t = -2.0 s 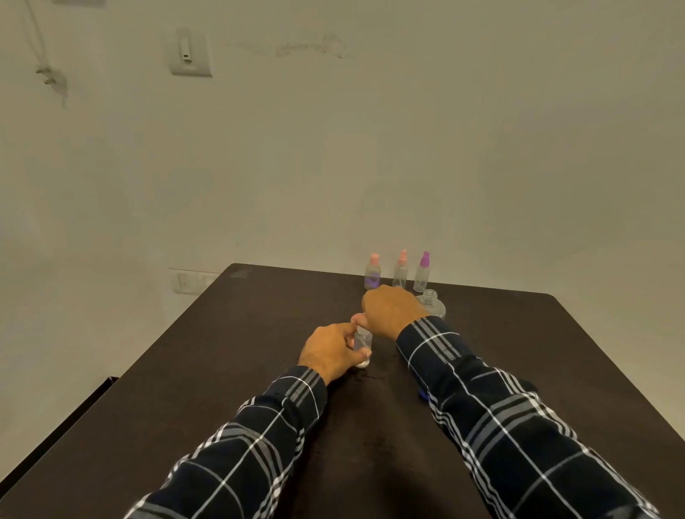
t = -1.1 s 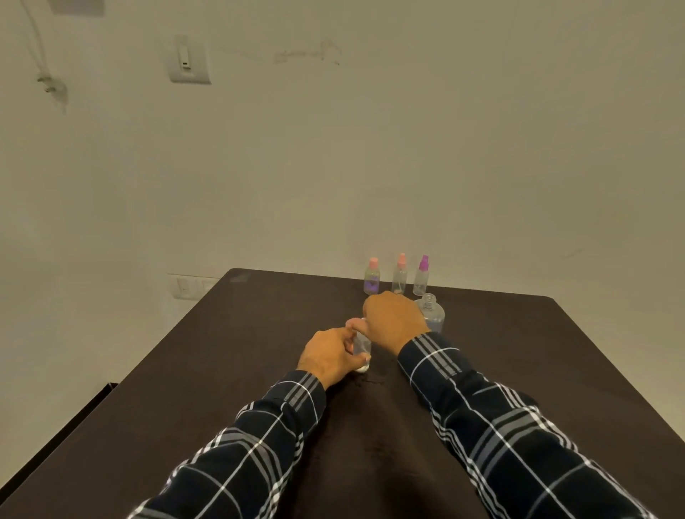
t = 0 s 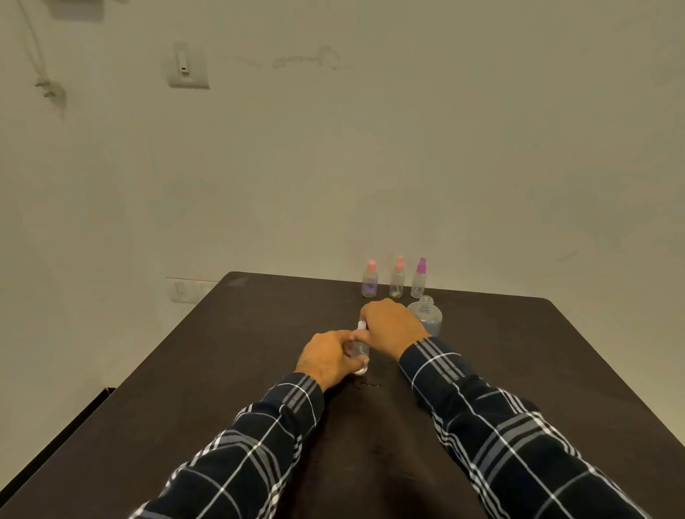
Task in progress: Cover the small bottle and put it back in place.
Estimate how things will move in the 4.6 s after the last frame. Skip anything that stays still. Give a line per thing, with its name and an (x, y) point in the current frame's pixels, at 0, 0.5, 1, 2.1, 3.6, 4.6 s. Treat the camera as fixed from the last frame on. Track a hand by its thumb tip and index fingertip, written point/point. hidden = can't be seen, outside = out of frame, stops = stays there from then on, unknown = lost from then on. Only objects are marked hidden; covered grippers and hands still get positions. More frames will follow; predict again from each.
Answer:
small clear spray bottle with white cap: (361, 350) (360, 350) (360, 349) (360, 350) (386, 293) (452, 288)
left hand: (364, 359)/(359, 341) (364, 358)/(358, 345) (365, 356)/(357, 347) (364, 357)/(358, 349) (391, 301)/(381, 294) (454, 294)/(450, 279)
right hand: (354, 332)/(364, 322) (361, 333)/(357, 327) (361, 333)/(363, 323) (363, 339)/(366, 330) (402, 339)/(423, 315) (400, 343)/(423, 309)

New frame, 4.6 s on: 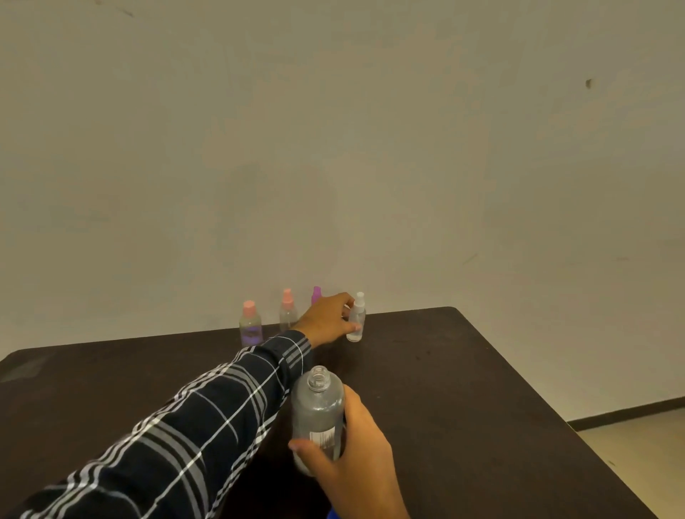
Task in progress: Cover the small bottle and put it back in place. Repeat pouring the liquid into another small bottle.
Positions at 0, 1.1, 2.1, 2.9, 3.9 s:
large clear bottle with label: (318, 421) (318, 420) (319, 421) (320, 422) (316, 439)
small clear bottle for purple sprayer: (317, 305) (317, 305) (320, 320) (241, 464) (239, 470)
purple spray cap with tube: (317, 293) (317, 293) (319, 298) (234, 434) (229, 447)
left hand: (361, 327)/(353, 306) (341, 318)/(334, 312) (325, 318)/(315, 318) (245, 477)/(233, 453) (240, 494)/(235, 459)
right hand: (288, 449)/(317, 386) (288, 450)/(319, 381) (293, 442)/(325, 375) (289, 470)/(343, 386) (226, 461)/(234, 436)

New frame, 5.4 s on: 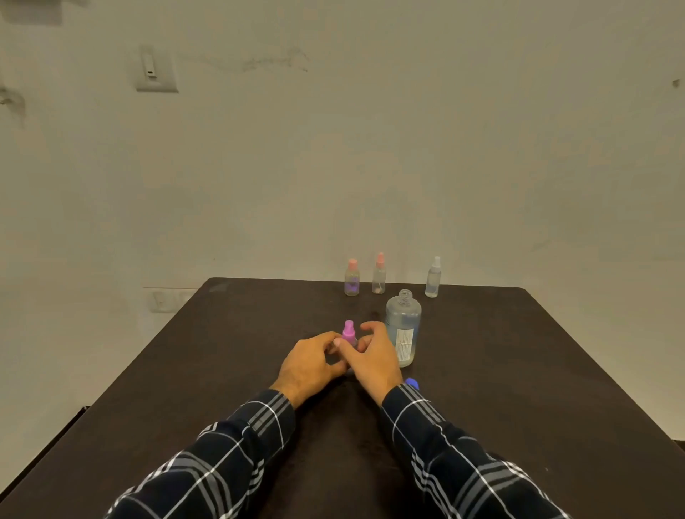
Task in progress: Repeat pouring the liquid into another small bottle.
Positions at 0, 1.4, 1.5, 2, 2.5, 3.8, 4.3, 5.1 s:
large clear bottle with label: (402, 330) (402, 330) (402, 330) (402, 330) (402, 330) (385, 335) (381, 333) (386, 326)
purple spray cap with tube: (349, 331) (395, 308) (393, 314) (364, 357) stops
left hand: (353, 360)/(350, 342) (352, 362)/(347, 345) (352, 361)/(347, 344) (351, 362)/(348, 346) (354, 359)/(348, 343) (350, 353)/(353, 328) (352, 353)/(352, 326) (351, 351)/(350, 323)
right hand: (338, 339)/(358, 325) (391, 312)/(385, 315) (390, 316)/(386, 327) (358, 349)/(371, 354) (377, 333)/(415, 292) (370, 345)/(364, 308) (368, 347)/(358, 310) (370, 341)/(354, 308)

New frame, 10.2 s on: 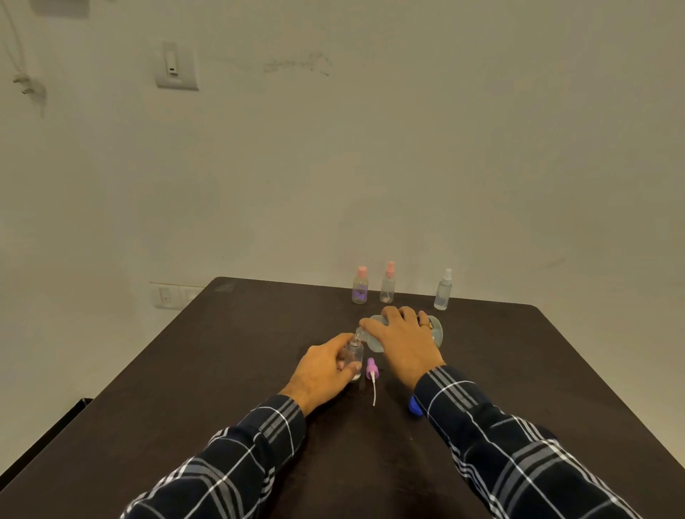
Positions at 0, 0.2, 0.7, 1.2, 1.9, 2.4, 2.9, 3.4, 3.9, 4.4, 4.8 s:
right hand: (381, 346)/(362, 315) (381, 346)/(362, 316) (381, 345)/(362, 316) (383, 344)/(362, 315) (384, 346)/(362, 316) (383, 345)/(362, 316) (383, 345)/(362, 316) (383, 345)/(362, 316) (383, 345)/(362, 315) (375, 359)/(371, 318) (388, 340)/(408, 306)

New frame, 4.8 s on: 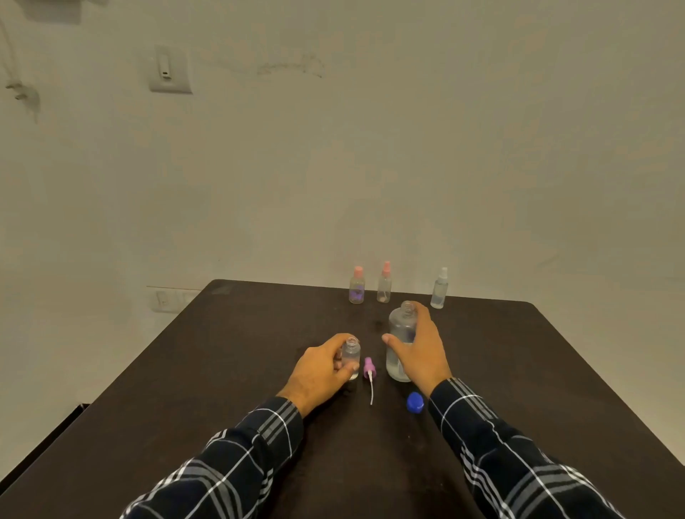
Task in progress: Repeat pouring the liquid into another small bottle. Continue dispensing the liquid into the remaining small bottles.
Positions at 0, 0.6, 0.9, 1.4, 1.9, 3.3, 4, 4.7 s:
purple spray cap with tube: (369, 368) (369, 368) (370, 369) (367, 339) (365, 309) (351, 335) stops
left hand: (356, 364)/(357, 338) (357, 363)/(357, 342) (356, 364)/(356, 345) (362, 360)/(359, 346) (359, 366)/(357, 349) (358, 363)/(360, 340) (359, 367)/(360, 352) (357, 367)/(357, 355)
right hand: (384, 339)/(404, 305) (401, 339)/(444, 321) (370, 370)/(376, 377) (369, 372)/(368, 358) (363, 312)/(366, 303) (345, 348)/(347, 330) (351, 343)/(348, 333) (351, 340)/(349, 330)

